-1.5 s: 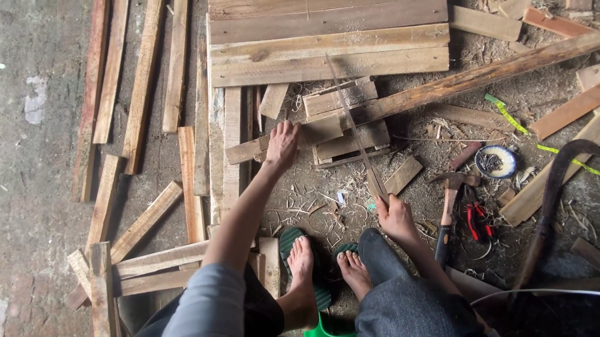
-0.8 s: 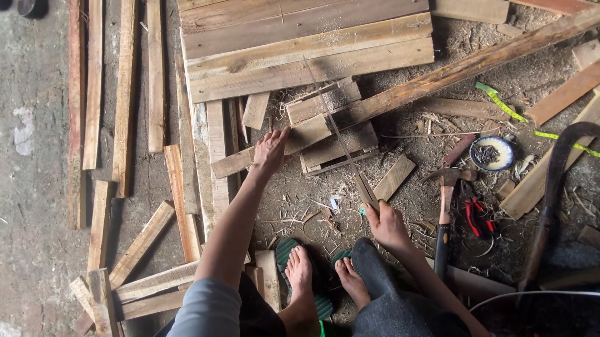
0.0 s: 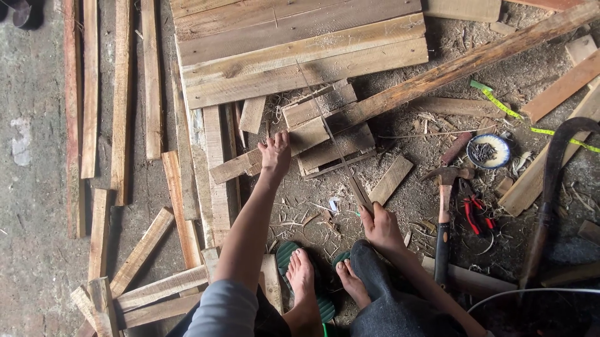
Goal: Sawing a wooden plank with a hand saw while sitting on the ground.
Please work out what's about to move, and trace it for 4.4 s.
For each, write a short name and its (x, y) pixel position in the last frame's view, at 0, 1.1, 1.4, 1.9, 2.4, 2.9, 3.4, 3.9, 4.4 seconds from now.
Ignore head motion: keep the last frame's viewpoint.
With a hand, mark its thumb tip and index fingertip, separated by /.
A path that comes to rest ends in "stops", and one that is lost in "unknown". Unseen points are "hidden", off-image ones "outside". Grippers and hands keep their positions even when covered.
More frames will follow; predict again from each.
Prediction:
hand saw with wooden handle: (337, 150) (328, 132) (332, 136) (365, 168) (372, 156) (374, 154) (372, 153) (373, 153) (339, 151)
short flat wooden slat: (270, 151) (270, 151) (272, 151) (272, 148) (196, 148) (264, 149) stops
long wooden plank with bark edge: (417, 86) (412, 88) (412, 92) (416, 87) (398, 103) (402, 99) (405, 99) (411, 95) (417, 87)
left hand: (282, 152)/(283, 134) (282, 152)/(284, 135) (285, 151)/(287, 136) (279, 151)/(285, 128) (203, 168)/(187, 139) (276, 158)/(276, 130) (282, 158)/(280, 128) stops
right hand: (358, 210)/(366, 216) (352, 190)/(354, 201) (357, 200)/(360, 211) (398, 249)/(405, 257) (391, 230)/(402, 242) (390, 231)/(400, 241) (391, 236)/(398, 246) (392, 239)/(396, 247) (358, 217)/(367, 225)

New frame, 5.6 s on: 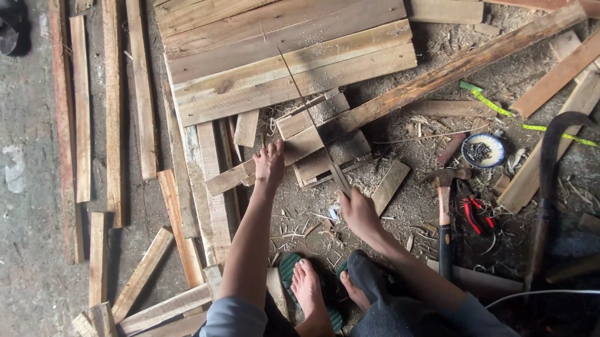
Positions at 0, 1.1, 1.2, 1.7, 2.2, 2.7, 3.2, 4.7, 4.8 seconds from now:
hand saw with wooden handle: (317, 131) (331, 156) (338, 163) (354, 135) (350, 138) (357, 137) (355, 139) (350, 148) (335, 149)
long wooden plank with bark edge: (408, 93) (405, 91) (403, 92) (404, 95) (387, 101) (400, 96) (402, 95) (406, 92) (408, 91)
left hand: (279, 166)/(279, 142) (276, 163)/(280, 142) (276, 163)/(279, 141) (278, 163)/(279, 140) (261, 174)/(258, 145) (266, 174)/(261, 147) (285, 168)/(280, 140) stops
right hand: (338, 197)/(345, 207) (354, 223)/(365, 228) (365, 236)/(376, 239) (368, 199)/(370, 212) (379, 213)/(389, 224) (382, 213)/(391, 225) (382, 213)/(390, 225) (376, 215)/(382, 224) (368, 212)/(372, 222)

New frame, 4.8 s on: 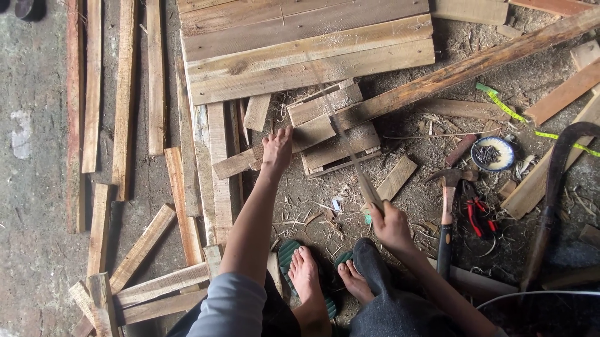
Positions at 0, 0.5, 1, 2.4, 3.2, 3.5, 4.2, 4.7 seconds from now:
hand saw with wooden handle: (345, 140) (343, 145) (346, 150) (339, 141) (337, 142) (338, 142) (339, 144) (329, 118)
left hand: (291, 156)/(288, 128) (288, 146)/(289, 130) (286, 146)/(289, 125) (288, 150)/(288, 128) (289, 157)/(287, 128) (290, 156)/(287, 128) (289, 150)/(288, 129) (287, 143)/(289, 130)
right hand: (372, 207)/(376, 217) (365, 216)/(372, 227) (377, 226)/(377, 235) (355, 212)/(366, 220) (351, 212)/(364, 214) (353, 209)/(364, 215) (358, 210)/(366, 218) (341, 173)/(348, 184)

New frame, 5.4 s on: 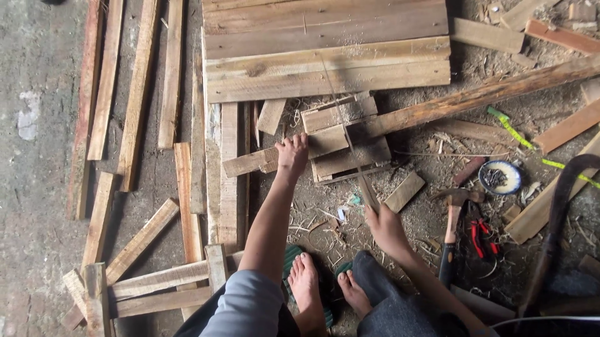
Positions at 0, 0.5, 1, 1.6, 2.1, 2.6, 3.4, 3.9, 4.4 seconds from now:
hand saw with wooden handle: (350, 140) (347, 136) (345, 137) (358, 127) (380, 134) (383, 135) (371, 151) (357, 152) (359, 156)
short flat wooden slat: (285, 151) (285, 153) (284, 155) (284, 151) (271, 162) (287, 155) stops
left hand: (300, 147)/(301, 137) (299, 155)/(301, 133) (298, 158)/(300, 137) (300, 156)/(302, 134) (275, 179)/(272, 151) (302, 166)/(301, 140) (301, 160)/(305, 138) (303, 150)/(305, 139) (304, 150)/(306, 136)
right hand: (362, 208)/(370, 223) (364, 203)/(368, 214) (364, 203)/(368, 218) (378, 191)/(380, 204) (391, 206)/(397, 217) (394, 207)/(400, 213) (385, 208)/(386, 219) (376, 223)/(379, 235) (378, 234)/(384, 245)

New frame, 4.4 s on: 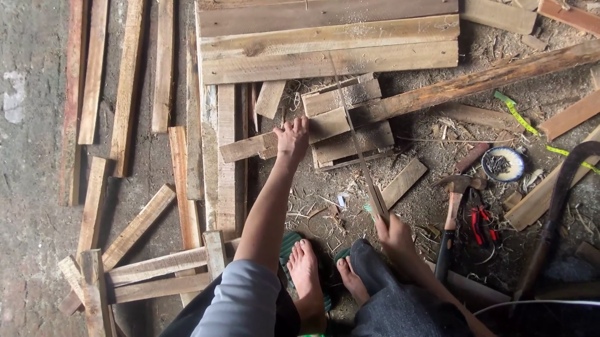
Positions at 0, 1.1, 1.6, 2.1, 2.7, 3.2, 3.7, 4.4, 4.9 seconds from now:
hand saw with wooden handle: (356, 140) (348, 135) (354, 138) (358, 145) (357, 142) (359, 151) (359, 159) (399, 130) outside
short flat wooden slat: (284, 136) (283, 136) (284, 135) (286, 134) (285, 136) (285, 134) (284, 135) (282, 134) (295, 142)
long wooden plank with bark edge: (441, 91) (438, 91) (441, 89) (445, 91) (445, 90) (445, 92) (445, 96) (449, 96) (464, 143)
left hand: (300, 133)/(302, 119) (299, 134)/(300, 121) (299, 133)/(301, 119) (303, 137)/(303, 115) (301, 134)/(302, 120) (300, 139)/(302, 114) (300, 135)/(301, 120) (297, 140)/(301, 114) (289, 127)/(294, 116)
right hand: (373, 220)/(379, 231) (368, 212)/(372, 222) (374, 221)/(380, 227) (379, 228)/(384, 237) (373, 219)/(381, 231) (380, 232)/(383, 238) (373, 229)/(382, 230) (392, 182)/(394, 185) (405, 171)/(409, 169)

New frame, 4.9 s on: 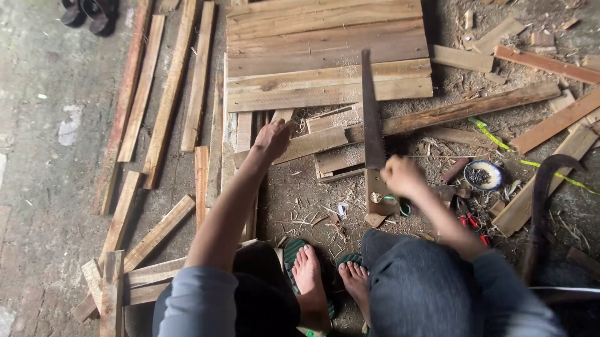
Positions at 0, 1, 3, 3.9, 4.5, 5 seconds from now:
left hand: (285, 139)/(290, 130) (402, 184)/(391, 133) (354, 108)/(352, 128) (186, 66)/(186, 78) (265, 136)/(265, 126) (290, 156)/(286, 124)
right hand: (385, 174)/(389, 174) (367, 89)/(366, 94) (423, 9)/(430, 21) (217, 275)/(139, 302) (374, 172)/(377, 169) (366, 197)/(378, 196)

